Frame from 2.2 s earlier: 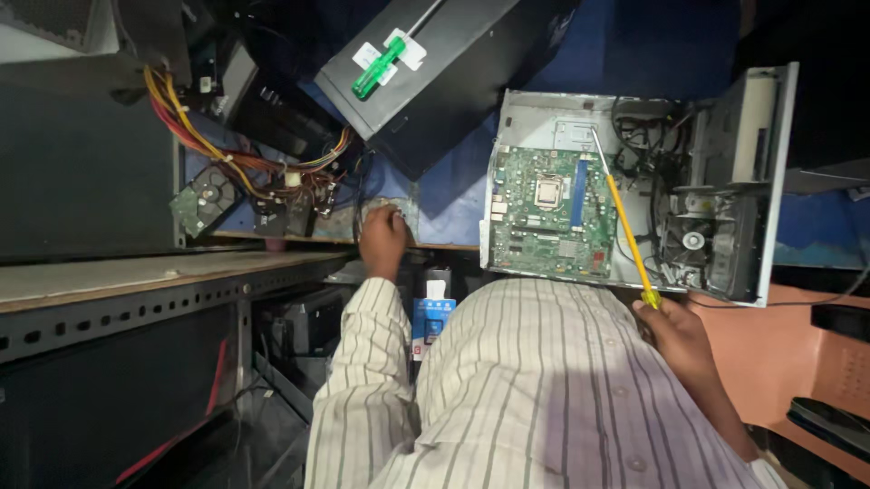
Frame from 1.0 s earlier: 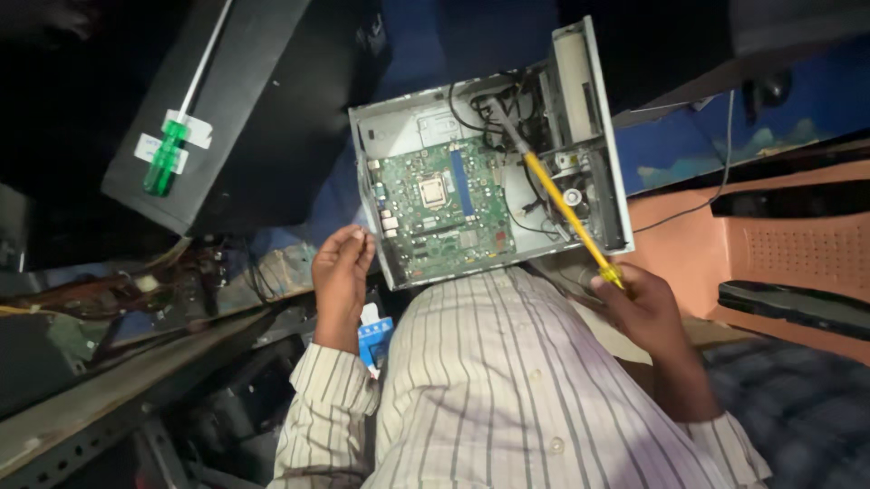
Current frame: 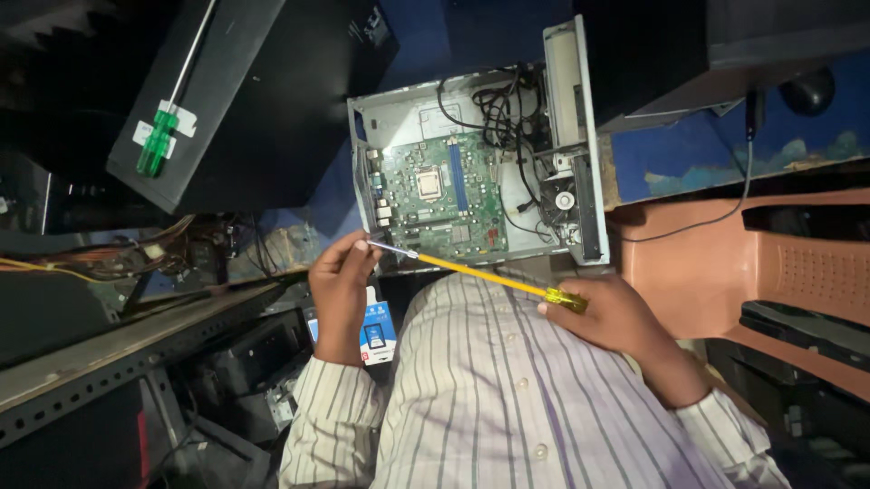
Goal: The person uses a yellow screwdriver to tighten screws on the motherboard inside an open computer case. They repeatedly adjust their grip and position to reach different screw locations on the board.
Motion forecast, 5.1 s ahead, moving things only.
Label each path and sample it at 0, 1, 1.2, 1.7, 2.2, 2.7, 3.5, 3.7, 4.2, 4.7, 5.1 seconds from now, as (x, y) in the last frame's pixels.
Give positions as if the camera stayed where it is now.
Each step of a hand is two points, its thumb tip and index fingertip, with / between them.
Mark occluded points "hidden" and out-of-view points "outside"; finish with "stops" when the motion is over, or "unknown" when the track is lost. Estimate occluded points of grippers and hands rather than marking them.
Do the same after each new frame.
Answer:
yellow screwdriver: (483, 274) (469, 290) (466, 288) (466, 275) (478, 262) (481, 253) (512, 240) (521, 228) (517, 178) (515, 166) (511, 163)
small metal screw: (366, 242) (362, 276) (359, 275) (357, 255) (374, 227) (377, 208) hidden hidden hidden hidden hidden
left hand: (361, 243)/(363, 232) (357, 280)/(365, 270) (355, 280)/(364, 269) (364, 261)/(371, 252) (382, 239)/(385, 224) (391, 226)/(392, 208) (469, 199)/(469, 183) (484, 191)/(493, 183) (515, 157)/(523, 151) stops
right hand: (542, 310)/(563, 307) (533, 314)/(539, 298) (530, 315)/(537, 298) (531, 304)/(535, 288) (534, 298)/(544, 292) (538, 298)/(547, 289) (555, 300)/(562, 265) (556, 285)/(565, 253) (552, 229)/(549, 210) (541, 216)/(539, 192) (536, 213)/(534, 189)

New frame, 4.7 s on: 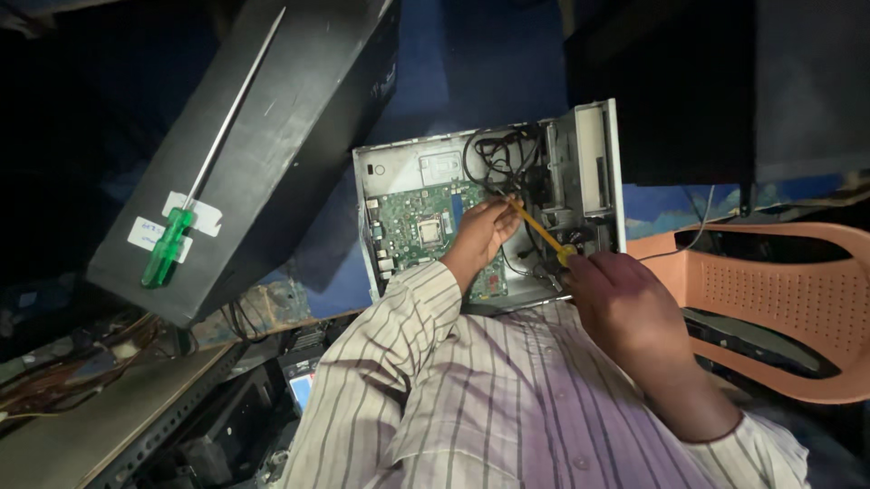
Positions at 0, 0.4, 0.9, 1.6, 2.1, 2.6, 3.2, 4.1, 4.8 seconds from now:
yellow screwdriver: (544, 234) (539, 230) (538, 228) (536, 227) (534, 223) (538, 222) (541, 252) (556, 284) (553, 281)
left hand: (507, 196)/(514, 192) (506, 193)/(513, 191) (507, 191)/(513, 190) (507, 191)/(511, 190) (505, 190)/(511, 187) (509, 194)/(515, 192) (483, 185)/(487, 200) (469, 193)/(477, 191) (481, 194)/(489, 186)
right hand: (573, 283)/(571, 261) (567, 281)/(564, 257) (569, 276)/(562, 252) (563, 277)/(561, 254) (565, 273)/(563, 251) (575, 263)/(569, 247) (577, 307)/(584, 284) (604, 348)/(619, 323) (591, 345)/(607, 327)

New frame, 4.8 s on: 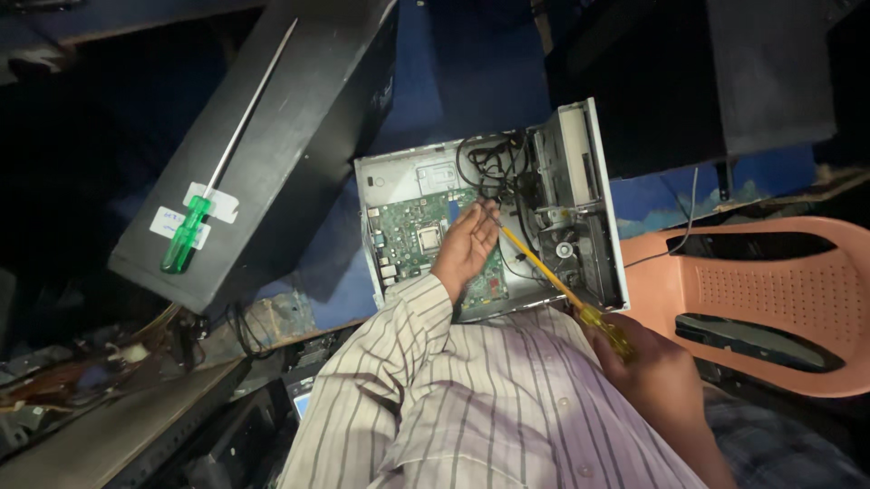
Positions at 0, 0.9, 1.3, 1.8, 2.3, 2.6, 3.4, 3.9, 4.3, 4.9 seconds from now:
yellow screwdriver: (552, 277) (552, 275) (550, 274) (551, 269) (540, 246) (536, 239) (534, 229) (535, 226) (532, 210) (523, 173)
left hand: (476, 202)/(484, 196) (469, 195)/(480, 195) (481, 193)/(495, 195) (492, 202)/(496, 198) (497, 199)/(503, 197) (497, 196)/(504, 194) (499, 193)/(503, 193) (498, 193)/(503, 193) (486, 203)/(491, 203) (526, 199)/(524, 157)
right hand: (595, 336)/(609, 318) (595, 330)/(604, 311) (588, 332)/(599, 311) (581, 322)/(591, 308) (567, 298)/(574, 278) (564, 287)/(568, 269) (562, 271)/(567, 261) (561, 267)/(568, 257) (551, 233)/(565, 212) (533, 135)/(563, 130)

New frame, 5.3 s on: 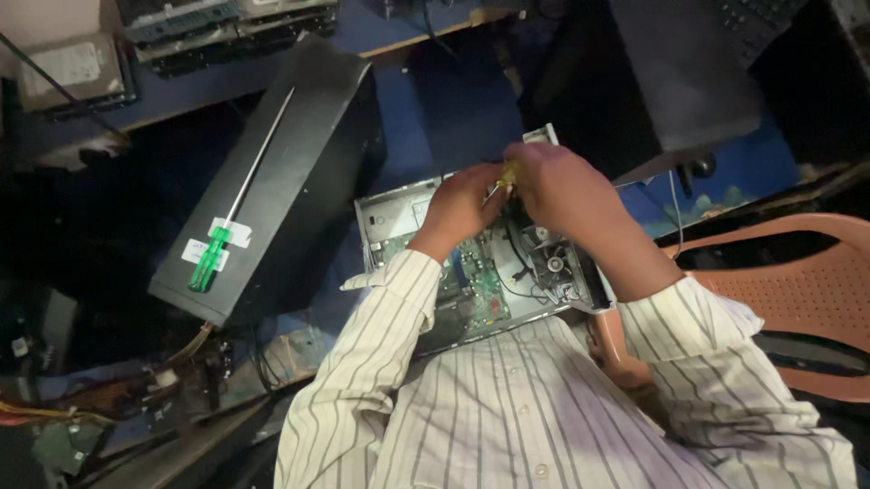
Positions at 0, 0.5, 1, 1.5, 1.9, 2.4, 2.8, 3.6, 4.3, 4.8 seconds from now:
yellow screwdriver: (503, 181) (490, 177) (482, 183) (485, 180) (483, 176) (481, 193) (481, 178) hidden hidden (480, 190)
left hand: (506, 190)/(508, 169) (494, 181)/(492, 158) (487, 185)/(486, 161) (480, 186)/(480, 159) (489, 194)/(486, 173) (496, 196)/(495, 161) (489, 188)/(485, 163) (476, 186)/(476, 174) (483, 181)/(484, 164) (485, 194)/(476, 182)
right hand: (519, 179)/(511, 151) (502, 187)/(500, 158) (500, 186)/(491, 165) (491, 192)/(489, 168) (476, 193)/(508, 176) (488, 202)/(483, 187) (478, 189)/(505, 179) (487, 189)/(483, 172) (486, 188)/(488, 173) (504, 200)/(487, 172)

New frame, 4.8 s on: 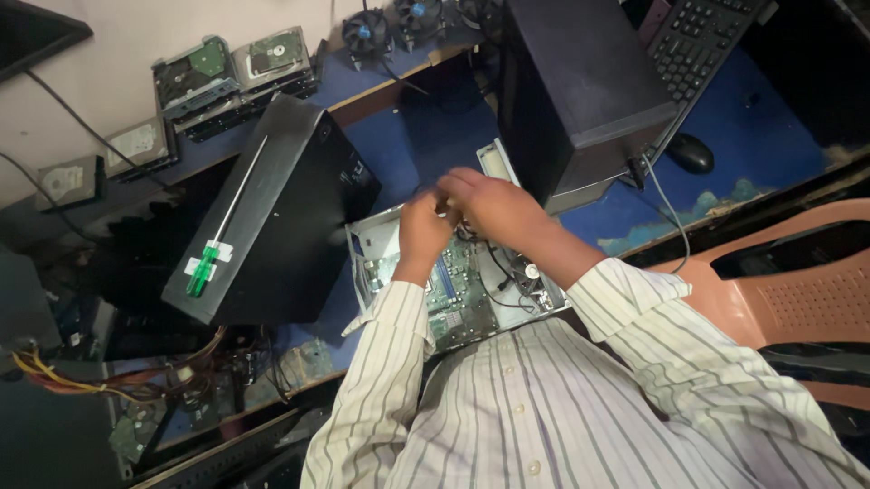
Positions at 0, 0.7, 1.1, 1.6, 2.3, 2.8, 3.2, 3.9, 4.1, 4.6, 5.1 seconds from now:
yellow screwdriver: (447, 202) (454, 205) (447, 330) (343, 381) (337, 348) (360, 319) (355, 299) stops
left hand: (460, 207)/(451, 197) (454, 221)/(459, 198) (442, 327)/(445, 306) (363, 375)/(367, 366) (346, 356)/(345, 347) (363, 325)/(362, 313) (362, 312)/(359, 300) (356, 304)/(356, 291) (355, 303)/(356, 291) (356, 309)/(355, 299) (356, 314)/(354, 306)
right hand: (462, 208)/(442, 185) (449, 211)/(453, 196) (456, 369)/(447, 337) (508, 334)/(493, 327) (520, 328)/(511, 327) (512, 344)/(516, 340) (516, 334)/(529, 337) stops

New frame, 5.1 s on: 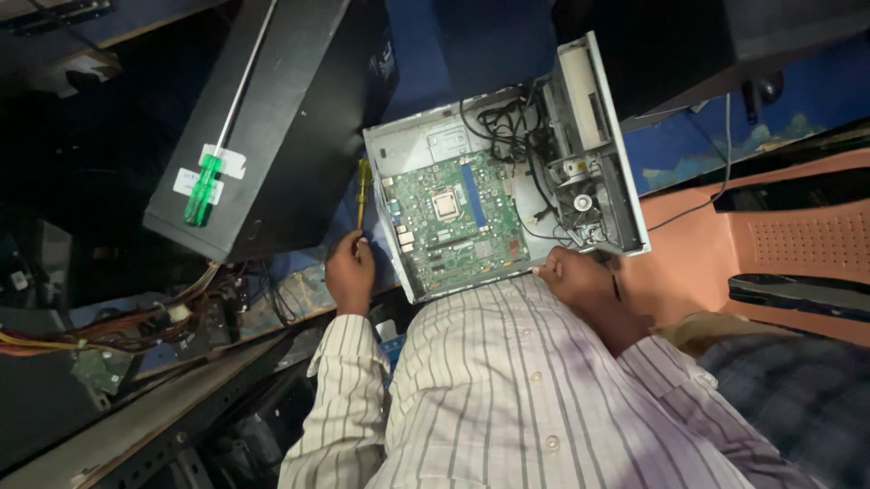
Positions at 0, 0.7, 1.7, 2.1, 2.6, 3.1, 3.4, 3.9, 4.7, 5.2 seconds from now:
left hand: (363, 238)/(359, 229) (436, 245)/(420, 225) (439, 249)/(436, 239) (438, 247)/(436, 238) (439, 247)/(437, 239) (439, 247)/(437, 238) (440, 247)/(437, 237) (441, 245)/(439, 237) stops
right hand: (536, 274)/(552, 276) (536, 271)/(550, 271) (496, 250)/(486, 232) (496, 253)/(486, 233) (493, 253)/(495, 246) (494, 255)/(479, 228) (491, 255)/(479, 232) (480, 237)/(479, 225) (481, 226)/(483, 229) (493, 239)/(485, 221)

